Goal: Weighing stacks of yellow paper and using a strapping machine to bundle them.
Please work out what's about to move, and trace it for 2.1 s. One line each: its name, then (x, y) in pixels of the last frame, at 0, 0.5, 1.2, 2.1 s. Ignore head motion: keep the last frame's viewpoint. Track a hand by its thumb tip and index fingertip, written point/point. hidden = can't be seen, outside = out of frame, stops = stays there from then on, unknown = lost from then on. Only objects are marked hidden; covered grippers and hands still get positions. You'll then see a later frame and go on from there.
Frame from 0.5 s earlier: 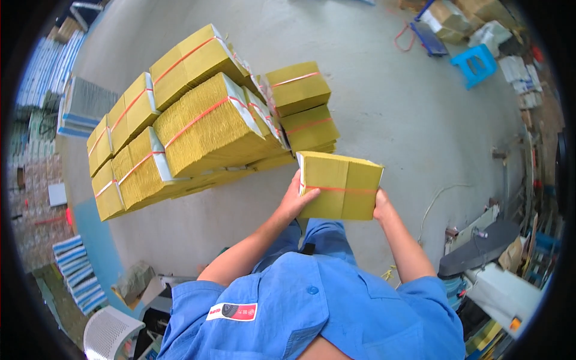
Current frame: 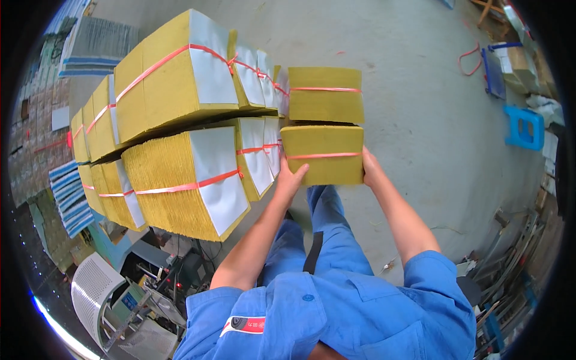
strapped bundle of yellow paper: (323, 155) (322, 141) hidden hidden
left hand: (308, 167)/(290, 151) (310, 175)/(290, 154) (233, 316)/(232, 310) outside
right hand: (360, 145)/(350, 149) (358, 139)/(353, 143) (223, 287)/(226, 286) (226, 354)/(229, 352)

